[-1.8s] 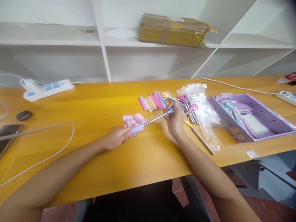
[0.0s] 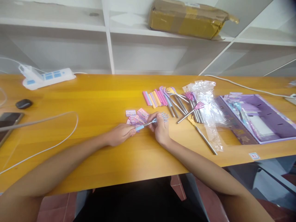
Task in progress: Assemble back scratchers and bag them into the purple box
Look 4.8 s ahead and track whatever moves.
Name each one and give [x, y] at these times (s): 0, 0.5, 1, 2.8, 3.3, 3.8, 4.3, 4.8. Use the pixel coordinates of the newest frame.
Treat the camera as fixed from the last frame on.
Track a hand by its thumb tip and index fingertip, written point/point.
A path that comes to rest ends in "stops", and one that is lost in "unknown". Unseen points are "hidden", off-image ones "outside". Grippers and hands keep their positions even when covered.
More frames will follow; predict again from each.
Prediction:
blue telescopic back scratcher: [146, 125] [146, 125] [141, 126] [210, 139] [203, 120] [198, 108] [139, 123] [141, 123]
left hand: [136, 131]/[131, 136] [137, 131]/[132, 137] [139, 133]/[135, 136] [137, 137]/[133, 139] [136, 135]/[133, 138] [135, 132]/[129, 136] [135, 130]/[139, 133] [136, 130]/[143, 125]
right hand: [159, 113]/[150, 121] [158, 113]/[149, 121] [153, 116]/[144, 126] unknown

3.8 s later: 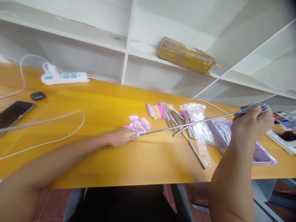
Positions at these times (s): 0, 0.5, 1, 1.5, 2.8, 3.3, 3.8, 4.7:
blue telescopic back scratcher: [194, 123] [143, 129] [144, 130] [145, 132] [209, 134] [211, 138] [213, 133] [197, 123]
left hand: [138, 137]/[132, 141] [140, 134]/[141, 139] [140, 134]/[146, 132] [140, 136]/[141, 137] [141, 140]/[135, 144] [142, 142]/[136, 145] [142, 141]/[135, 146] [139, 140]/[140, 141]

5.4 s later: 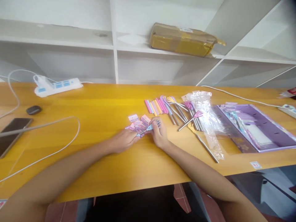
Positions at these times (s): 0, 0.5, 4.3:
left hand: [140, 137]/[142, 137] [141, 137]/[143, 136] [140, 139]/[136, 141]
right hand: [154, 120]/[151, 123] [153, 122]/[149, 121] [153, 132]/[149, 131]

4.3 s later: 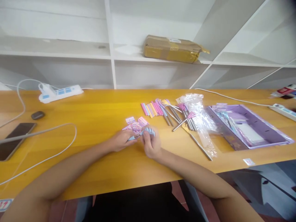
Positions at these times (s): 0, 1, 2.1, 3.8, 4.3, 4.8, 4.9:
blue telescopic back scratcher: [138, 136] [137, 132] [137, 130] [140, 125] [147, 140] [144, 143] [145, 144]
clear plastic sleeve bag: [205, 139] [205, 139] hidden [123, 117] [108, 105] stops
left hand: [137, 140]/[133, 143] [136, 139]/[134, 139] [136, 137]/[131, 140] [137, 140]/[134, 142] [128, 123]/[126, 127] stops
right hand: [147, 133]/[143, 131] [144, 125]/[136, 132] unknown

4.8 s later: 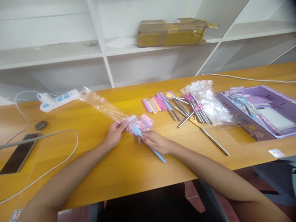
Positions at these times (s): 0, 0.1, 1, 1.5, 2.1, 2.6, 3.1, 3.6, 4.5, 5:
blue telescopic back scratcher: [148, 144] [148, 144] [148, 145] [141, 135] [139, 134] [139, 135] [136, 132] [130, 127] [126, 122] [119, 123]
clear plastic sleeve bag: [105, 107] [106, 107] [114, 105] [112, 106] [107, 115] [107, 116] [104, 116] [105, 116] [109, 116] [110, 116]
left hand: [127, 122]/[126, 128] [128, 123]/[127, 129] [131, 126]/[131, 131] [127, 122]/[126, 125] [131, 126]/[128, 132] [130, 126]/[130, 129] [130, 125]/[129, 127] [130, 123]/[128, 126] [127, 121]/[127, 124] [136, 130]/[133, 132]
right hand: [141, 137]/[141, 145] [141, 137]/[141, 145] [142, 139]/[139, 147] [140, 136]/[142, 143] [139, 137]/[142, 144] [140, 139]/[144, 146] [139, 137]/[145, 142] [140, 134]/[140, 139] [145, 128]/[146, 136] [140, 133]/[144, 138]

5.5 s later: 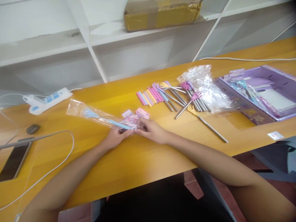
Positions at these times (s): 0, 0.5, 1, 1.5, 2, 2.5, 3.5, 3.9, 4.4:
blue telescopic back scratcher: [108, 120] [104, 115] [105, 112] [110, 113] [122, 117] [121, 120] [121, 120] [122, 121] [136, 133]
clear plastic sleeve bag: [100, 117] [104, 114] [103, 111] [107, 110] [118, 113] [114, 114] [114, 115] [115, 114] [134, 125]
left hand: [132, 130]/[131, 132] [127, 124]/[127, 128] [127, 124]/[127, 124] [130, 126]/[128, 117] [129, 129]/[133, 127] [135, 139]/[135, 133] [135, 137]/[137, 134] [134, 138]/[137, 134] [137, 151]/[139, 151]
right hand: [134, 131]/[140, 128] [136, 130]/[135, 125] [135, 136]/[133, 133] [137, 133]/[135, 132] [135, 135]/[134, 134] [135, 134]/[134, 129] [135, 135]/[131, 126] [136, 132]/[131, 127] [138, 123]/[136, 123]

